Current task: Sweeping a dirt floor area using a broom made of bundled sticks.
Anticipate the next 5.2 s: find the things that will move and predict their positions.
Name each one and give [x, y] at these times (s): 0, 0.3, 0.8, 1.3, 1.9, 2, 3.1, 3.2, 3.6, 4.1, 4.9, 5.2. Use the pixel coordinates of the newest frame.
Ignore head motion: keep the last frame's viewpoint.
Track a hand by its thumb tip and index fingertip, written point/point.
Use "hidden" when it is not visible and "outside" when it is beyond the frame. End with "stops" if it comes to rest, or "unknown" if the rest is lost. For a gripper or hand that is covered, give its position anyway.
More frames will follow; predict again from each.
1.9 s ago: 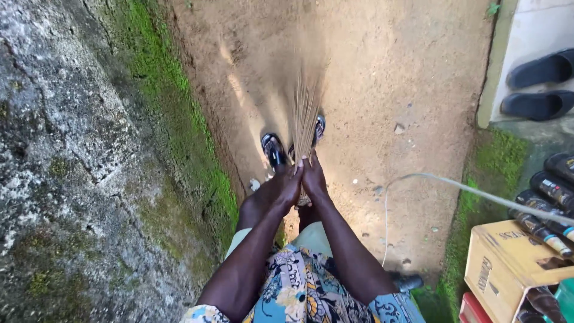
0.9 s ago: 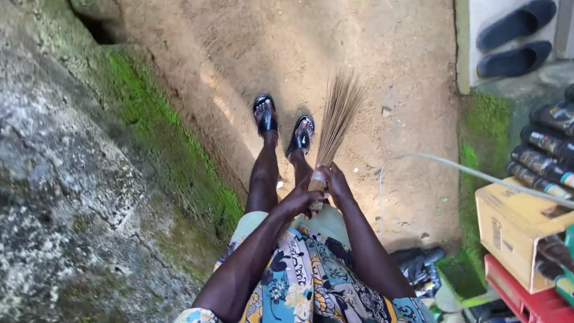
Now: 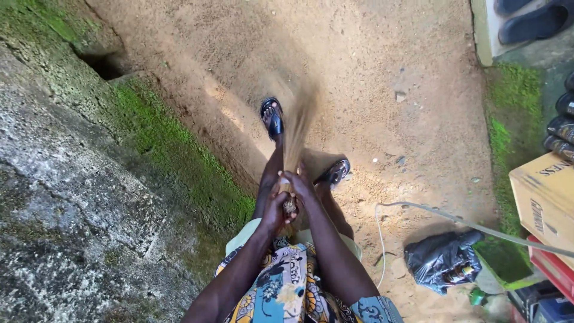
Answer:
bundled stick broom: [294, 148] [319, 133] [314, 139] [361, 177] [388, 172] [391, 176] [412, 197] [410, 195] [390, 171] [352, 132] [310, 66] [322, 80]
left hand: [288, 193]/[293, 191] [308, 206]/[295, 181] [307, 185]/[309, 174] [339, 204]/[331, 196] [336, 190]/[333, 196] [344, 194]/[340, 197] [381, 215]/[368, 215] [379, 214]/[366, 227] [385, 208]/[380, 218] [343, 189]/[342, 191] [328, 145]/[318, 142] [307, 133]/[304, 139]
right hand: [282, 172]/[291, 160] [299, 183]/[307, 167] [303, 172]/[303, 164] [340, 192]/[337, 192] [358, 210]/[372, 195] [362, 206]/[373, 194] [392, 231]/[399, 215] [384, 222]/[389, 213] [364, 200]/[358, 193] [322, 158]/[326, 152] [293, 123]/[305, 105] [286, 116]/[302, 106]

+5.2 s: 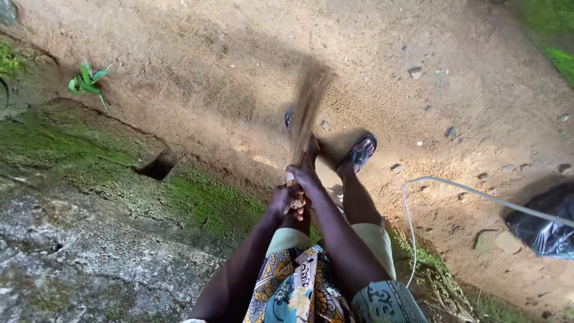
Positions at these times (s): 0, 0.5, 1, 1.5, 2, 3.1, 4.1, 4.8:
bundled stick broom: [302, 130] [361, 137] [354, 140] [406, 152] [446, 147] [392, 115] [335, 102] [326, 72]
left hand: [300, 189]/[302, 193] [344, 195]/[346, 200] [384, 202]/[387, 206] [417, 206]/[418, 212] [427, 190]/[423, 193] [408, 179]/[410, 186] [337, 157]/[340, 164] [335, 126]/[342, 131]
right hand: [287, 169]/[300, 151] [339, 180]/[336, 172] [364, 188]/[364, 165] [401, 188]/[398, 167] [434, 174]/[431, 161] [385, 165]/[388, 145] [322, 147]/[338, 129] [325, 121]/[334, 90]

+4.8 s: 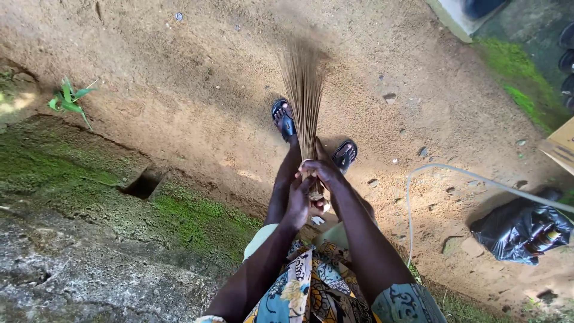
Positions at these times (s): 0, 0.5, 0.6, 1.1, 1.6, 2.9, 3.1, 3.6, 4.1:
bundled stick broom: [306, 124] [344, 122] [338, 112] [401, 135] [433, 139] [422, 108] [396, 99] [360, 47] outside
left hand: [313, 176]/[319, 179] [329, 163]/[338, 172] [334, 157]/[343, 165] [386, 168]/[389, 179] [406, 171]/[407, 186] [406, 155]/[415, 169] [381, 135]/[392, 144] [363, 115]/[368, 120] [334, 52]/[359, 64]
right hand: [305, 168]/[314, 136] [329, 149]/[337, 141] [331, 147]/[337, 126] [376, 164]/[376, 160] [401, 170]/[409, 158] [409, 145]/[412, 129] [378, 126]/[381, 119] [359, 105]/[364, 81] [334, 51]/[347, 34]

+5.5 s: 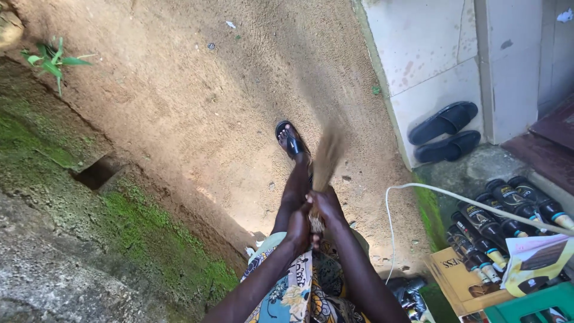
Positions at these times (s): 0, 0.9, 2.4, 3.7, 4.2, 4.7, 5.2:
bundled stick broom: [324, 170] [291, 100] [352, 59] [328, 97] [330, 147] [291, 74] [290, 124]
left hand: [310, 200]/[324, 216] [312, 161]/[327, 164] [409, 123]/[403, 116] [370, 124]/[369, 119] [371, 145]/[368, 139] [351, 117]/[338, 108] [330, 151]/[329, 143]
right hand: [311, 194]/[311, 192] [304, 148]/[312, 113] [367, 99]/[374, 64] [351, 124]/[342, 105] [358, 153]/[347, 130] [323, 113]/[312, 66] [322, 146]/[312, 127]

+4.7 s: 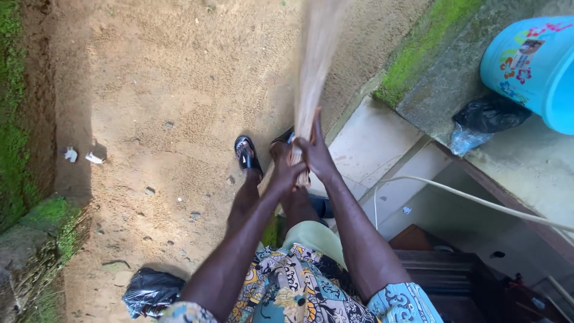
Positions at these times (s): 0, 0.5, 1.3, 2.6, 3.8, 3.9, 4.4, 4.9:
bundled stick broom: [309, 94] [263, 116] [261, 92] [186, 112] [229, 3] outside [183, 94] [196, 18]
left hand: [309, 162]/[307, 146] [273, 165]/[275, 159] [250, 148]/[258, 141] [209, 140]/[217, 139] [235, 75]/[234, 60] [230, 64]/[231, 52] [215, 109]/[221, 104] [229, 89]/[225, 76]
right hand: [298, 139]/[324, 107] [264, 153]/[270, 133] [249, 135]/[270, 114] [211, 140]/[216, 129] [223, 64]/[222, 69] [219, 48]/[218, 53] [216, 118]/[220, 121] [217, 83]/[221, 81]

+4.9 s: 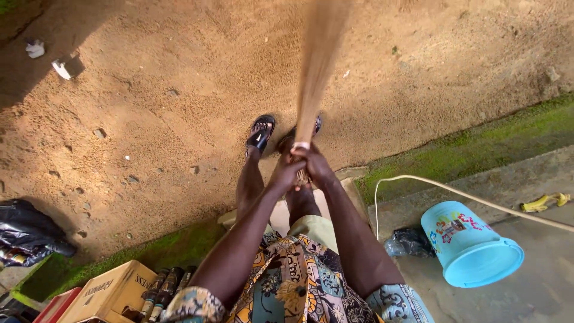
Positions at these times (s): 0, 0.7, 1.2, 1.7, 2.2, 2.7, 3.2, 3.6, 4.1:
bundled stick broom: [310, 99] [350, 92] [322, 110] [327, 92] [370, 50] [326, 45] outside outside outside
left hand: [304, 162]/[301, 145] [333, 151]/[331, 138] [331, 124]/[327, 134] [312, 132]/[310, 138] [371, 65]/[370, 71] [319, 74]/[304, 73] outside/[389, 7] [339, 11]/[337, 24] outside/[404, 0]
right hand: [296, 149]/[294, 144] [327, 135]/[318, 133] [326, 119]/[311, 121] [318, 120]/[303, 121] [367, 62]/[354, 57] [313, 76]/[297, 73] outside [332, 11]/[319, 7] outside

